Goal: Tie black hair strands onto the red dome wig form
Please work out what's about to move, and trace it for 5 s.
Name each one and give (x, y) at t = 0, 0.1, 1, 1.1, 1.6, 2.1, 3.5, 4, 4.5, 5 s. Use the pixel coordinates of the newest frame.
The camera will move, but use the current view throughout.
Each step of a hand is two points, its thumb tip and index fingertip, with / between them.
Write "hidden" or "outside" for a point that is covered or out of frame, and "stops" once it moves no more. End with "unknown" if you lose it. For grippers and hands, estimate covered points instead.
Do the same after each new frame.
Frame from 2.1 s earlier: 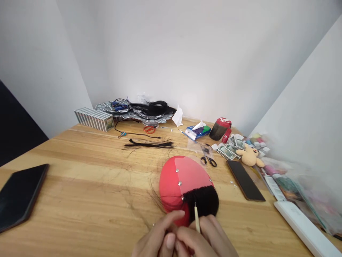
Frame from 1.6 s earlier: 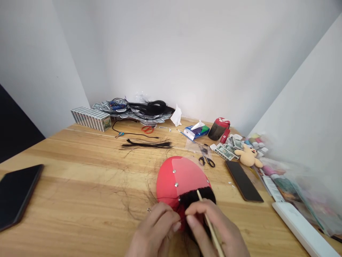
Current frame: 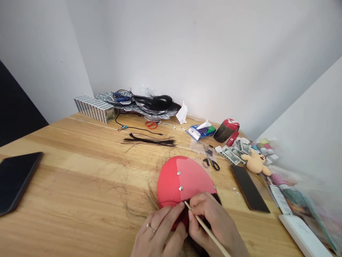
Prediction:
long wooden hook needle: (209, 232) (208, 231) (207, 232) (208, 232) (234, 229) (269, 225) (245, 192) (238, 191) (237, 195) (261, 209)
thin black hair strand: (155, 203) (155, 203) (154, 204) (154, 204) (155, 203) (177, 210) (183, 205) (186, 205) (184, 208) (183, 208)
left hand: (180, 229)/(183, 225) (179, 230)/(183, 226) (178, 229)/(184, 226) (178, 229)/(183, 226) (179, 225)/(184, 223) (173, 210)/(178, 222) (174, 206)/(179, 218) (178, 216)/(180, 223) (175, 216)/(186, 224) (174, 215)/(185, 220)
right hand: (197, 208)/(193, 221) (197, 209)/(192, 221) (198, 210)/(191, 222) (197, 210)/(191, 222) (195, 206)/(192, 213) (194, 202)/(191, 210) (196, 194)/(194, 207) (195, 199)/(194, 201) (197, 199)/(196, 205) (200, 199)/(197, 210)

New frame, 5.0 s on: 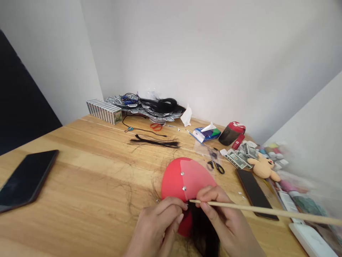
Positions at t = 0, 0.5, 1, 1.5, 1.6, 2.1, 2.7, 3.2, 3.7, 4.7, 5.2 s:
long wooden hook needle: (265, 211) (269, 221) (265, 211) (260, 210) (259, 212) (253, 207) (234, 186) (231, 182) (232, 181) (235, 181) (242, 185)
thin black hair strand: (186, 206) (185, 205) (185, 206) (176, 206) (176, 206) (177, 208) (178, 208) (179, 210) stops
left hand: (177, 213)/(188, 218) (176, 213)/(188, 216) (177, 215)/(187, 219) (171, 199)/(176, 206) (171, 198)/(174, 210) (171, 197)/(176, 206) (173, 205)/(180, 208) (173, 205)/(181, 214) (174, 207)/(182, 215) stops
right hand: (203, 198)/(200, 209) (200, 200)/(197, 208) (203, 198)/(199, 205) (198, 197)/(195, 205) (197, 198)/(193, 205) (196, 196)/(192, 205) (195, 191)/(194, 207) (194, 189)/(196, 210) (195, 187)/(198, 208) (198, 186)/(201, 205) (199, 185)/(202, 203)

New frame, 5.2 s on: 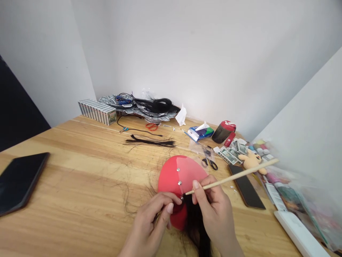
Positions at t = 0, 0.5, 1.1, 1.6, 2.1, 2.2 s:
long wooden hook needle: (231, 178) (236, 180) (236, 181) (244, 190) (238, 184) (236, 183)
thin black hair strand: (177, 206) (174, 205) (170, 204) (166, 200) (166, 203) (166, 203)
right hand: (194, 180)/(197, 197) (194, 182)/(195, 197) (193, 184)/(194, 201) stops

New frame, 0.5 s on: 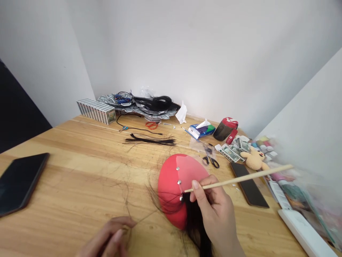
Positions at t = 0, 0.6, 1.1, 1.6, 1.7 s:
long wooden hook needle: (238, 179) (238, 180) (246, 191) (240, 184) (238, 183)
thin black hair strand: (173, 206) (170, 204) (166, 200) (166, 203) (165, 203)

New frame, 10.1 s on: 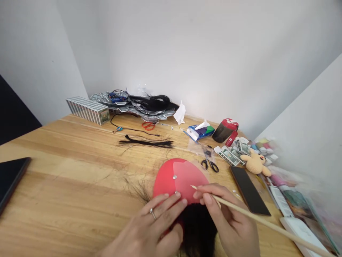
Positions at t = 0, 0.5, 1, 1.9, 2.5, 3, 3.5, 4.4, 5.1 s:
long wooden hook needle: (259, 220) (225, 220) (230, 223) (282, 216) (210, 230) (210, 227) (210, 228) (206, 229) (214, 228)
thin black hair strand: (146, 194) (148, 201) (150, 207) (150, 201) (155, 204) (159, 206) stops
right hand: (205, 194)/(198, 192) (200, 207)/(196, 206) (202, 203)/(202, 204) (217, 189)/(220, 196) (197, 214)/(194, 220) (190, 208)/(193, 219) (186, 206)/(189, 222) (186, 205)/(189, 225) (187, 205)/(188, 218)

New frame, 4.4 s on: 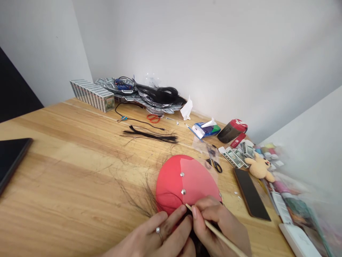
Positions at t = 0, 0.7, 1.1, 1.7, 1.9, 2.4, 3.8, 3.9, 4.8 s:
long wooden hook needle: (216, 232) (224, 232) (224, 232) (223, 233) (227, 233) (244, 233) (272, 211) (272, 209) (258, 198)
thin black hair strand: (163, 199) (162, 199) (162, 199) (162, 199) (162, 198) (163, 197) (180, 207) (181, 207) (183, 207)
left hand: (185, 241)/(190, 232) (186, 239)/(191, 230) (185, 248)/(191, 235) (187, 244)/(190, 237) (185, 244)/(190, 233) (186, 245)/(189, 235) (180, 204)/(171, 222) (181, 203)/(171, 219) (157, 216)/(172, 214)
right hand: (195, 205)/(196, 225) (195, 204)/(196, 218) (198, 206)/(201, 220) (195, 205)/(198, 220) (196, 206)/(200, 222) (197, 203)/(200, 217) (200, 196)/(202, 216) (201, 196)/(201, 216) (199, 192)/(200, 213)

